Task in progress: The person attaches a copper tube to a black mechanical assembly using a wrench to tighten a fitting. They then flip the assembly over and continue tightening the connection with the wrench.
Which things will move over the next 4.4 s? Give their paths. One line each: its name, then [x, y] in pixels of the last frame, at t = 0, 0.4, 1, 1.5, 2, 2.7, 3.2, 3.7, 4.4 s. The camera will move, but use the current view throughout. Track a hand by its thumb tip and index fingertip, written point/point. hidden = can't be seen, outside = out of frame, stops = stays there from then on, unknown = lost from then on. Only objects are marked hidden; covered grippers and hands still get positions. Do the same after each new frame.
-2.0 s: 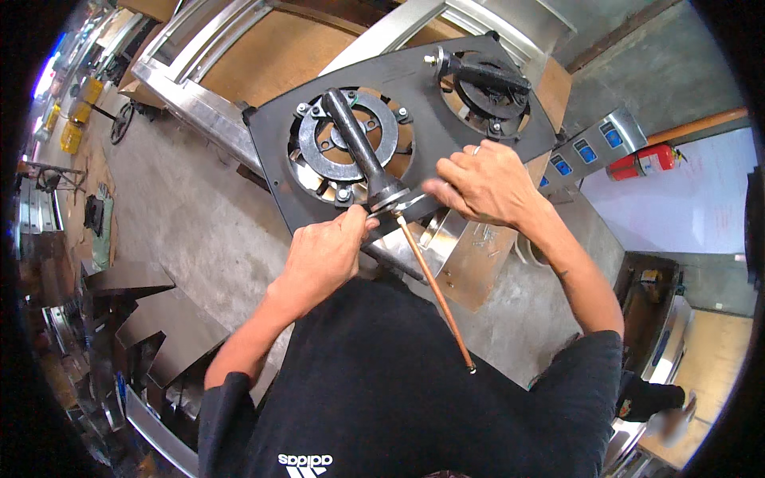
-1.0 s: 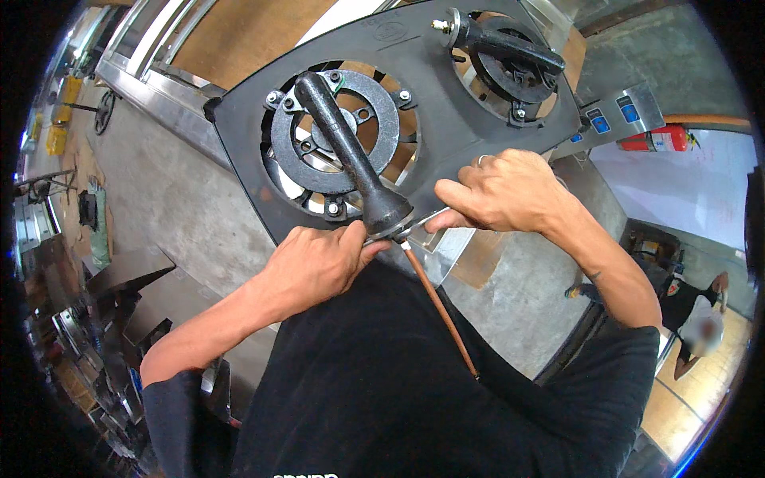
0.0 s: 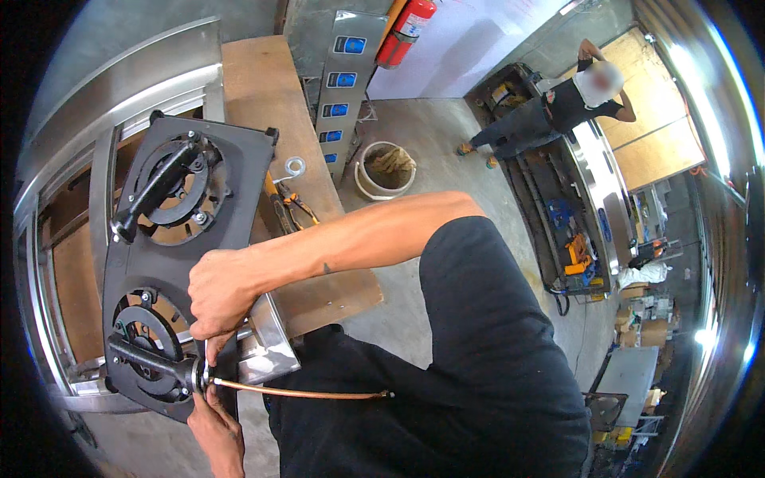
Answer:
black double-burner stove assembly: [179, 261] [167, 269] [160, 289] [161, 293] [161, 288] [167, 298] [162, 286] [169, 271] [170, 268]
copper tube with brass fittings: [304, 394] [304, 394] [304, 394] [304, 394] [304, 394] [304, 394] [288, 392] stops
long silver wrench: [208, 358] [209, 359] [231, 312] [232, 321] [214, 327] [222, 291] [238, 360] [239, 359] [349, 283]
small silver wrench: [200, 390] [204, 386] [230, 340] [232, 348] [214, 349] [180, 390] [174, 360] [185, 358] [250, 460]
left hand: [209, 390]/[209, 394] [218, 398]/[218, 392] [238, 370]/[226, 376] [239, 370]/[228, 379] [226, 366]/[216, 376] [191, 409]/[189, 416] [186, 381]/[164, 359] [189, 374]/[170, 351] [253, 456]/[249, 454]
right hand: [223, 362]/[223, 317] [229, 362]/[222, 322] [243, 315]/[242, 278] [244, 324]/[244, 285] [227, 332]/[229, 295] [226, 292]/[248, 265] [242, 368]/[256, 357] [243, 362]/[253, 355] [352, 289]/[352, 280]

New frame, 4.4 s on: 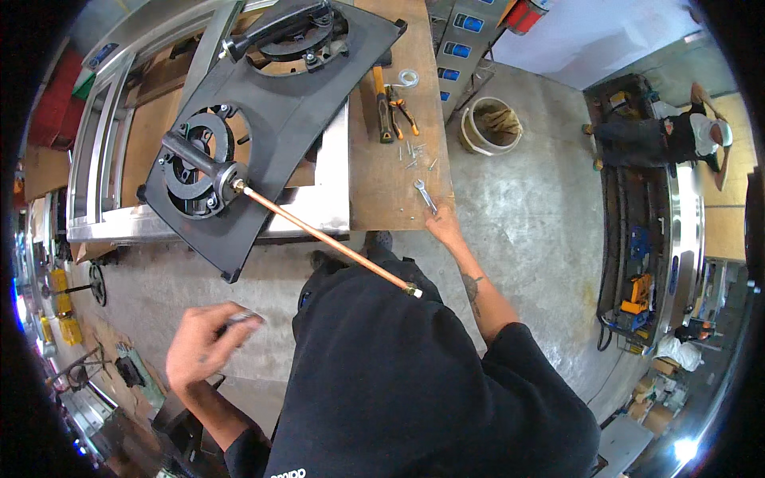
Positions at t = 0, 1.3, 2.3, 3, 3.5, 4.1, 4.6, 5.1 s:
copper tube with brass fittings: [329, 241] [329, 241] [329, 241] [329, 241] [329, 241] [329, 241] [329, 241] [347, 218]
long silver wrench: [427, 200] [420, 189] [411, 209] stops
small silver wrench: [241, 317] hidden hidden [363, 211] stops
left hand: [246, 309]/[245, 311] [373, 203]/[371, 195] [274, 344]/[273, 342] [253, 300]/[252, 296] [262, 308]/[262, 304] [269, 311]/[269, 307] [256, 310]/[256, 303] [228, 280]/[226, 271]
right hand: [428, 208]/[430, 201] [432, 213]/[431, 195] [365, 321]/[372, 316] [347, 312]/[357, 312] [345, 306]/[355, 304] [344, 308]/[353, 308] [330, 304]/[338, 300] [304, 189]/[318, 179]

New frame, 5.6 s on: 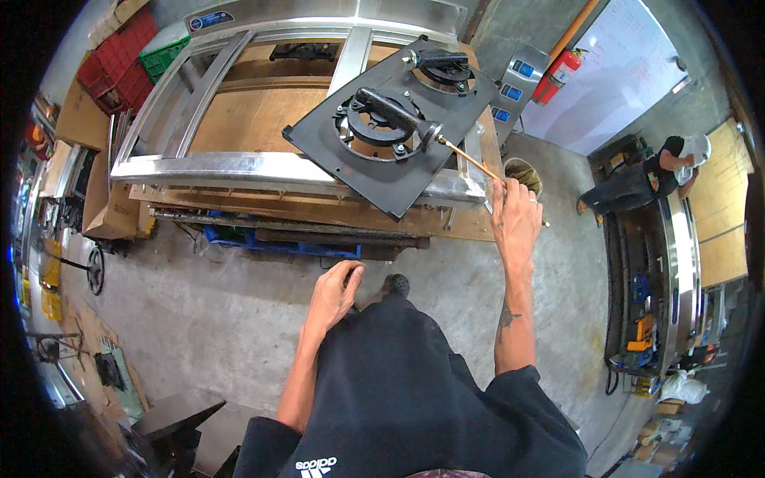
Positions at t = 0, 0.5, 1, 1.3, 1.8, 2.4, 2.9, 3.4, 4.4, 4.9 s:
left hand: [359, 271]/[358, 266] [367, 272]/[365, 267] [367, 270]/[366, 265] [366, 269]/[365, 265] [367, 270]/[366, 266] [368, 273]/[367, 267] [366, 277]/[364, 271] [363, 280]/[361, 275] [366, 273]/[367, 267] [421, 160]/[430, 135]
right hand: [498, 185]/[507, 187] [497, 183]/[507, 190] [497, 185]/[506, 191] [497, 185]/[506, 188] [497, 185]/[506, 189] [497, 182]/[508, 187] [501, 179]/[510, 181] [502, 180]/[511, 182] [495, 186]/[504, 186] [458, 166]/[467, 166]

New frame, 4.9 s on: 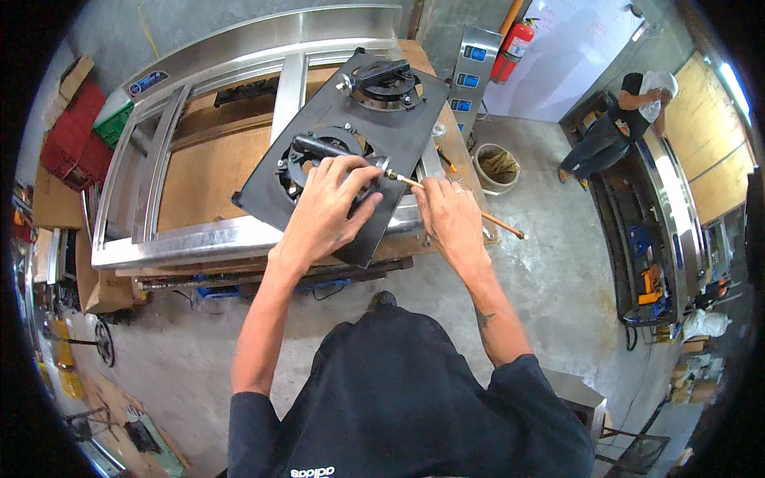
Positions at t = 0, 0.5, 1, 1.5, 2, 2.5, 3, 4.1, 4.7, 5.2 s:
black double-burner stove assembly: [349, 141] [355, 144] [360, 146] [362, 143] stops
left hand: [374, 201]/[376, 173] [386, 195]/[401, 166] [403, 190]/[399, 179] stops

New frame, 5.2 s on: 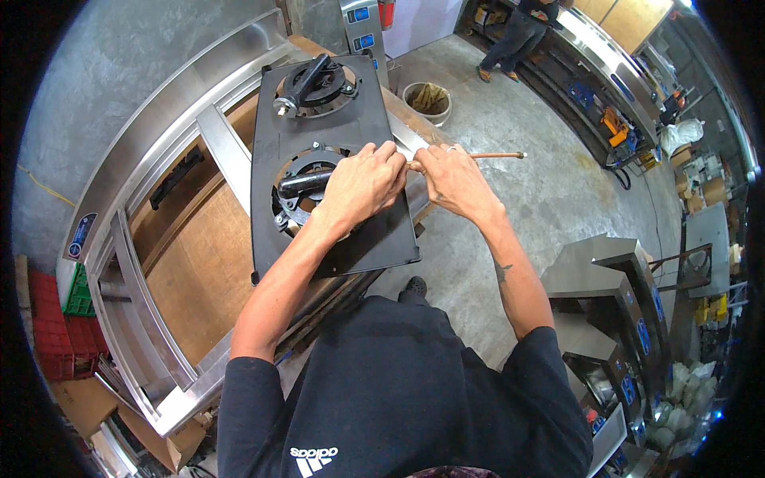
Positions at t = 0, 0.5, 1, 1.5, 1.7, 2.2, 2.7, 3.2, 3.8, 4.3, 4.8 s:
left hand: [399, 177]/[393, 167] [398, 177]/[393, 167] [399, 176]/[391, 167] [402, 173]/[390, 168] [399, 173]/[390, 167] [399, 173]/[390, 167] [399, 173]/[391, 167] [399, 190]/[389, 150] [400, 192]/[385, 152] [379, 180]/[363, 139] [342, 183]/[327, 163]
right hand: [421, 168]/[425, 163] [426, 169]/[424, 163] [427, 170]/[425, 165] [424, 174]/[421, 163] [422, 173]/[419, 162] [423, 172]/[422, 164] [424, 172]/[421, 163] [470, 161]/[472, 157] [472, 162]/[472, 159] [417, 169]/[418, 155] [414, 167]/[416, 157]

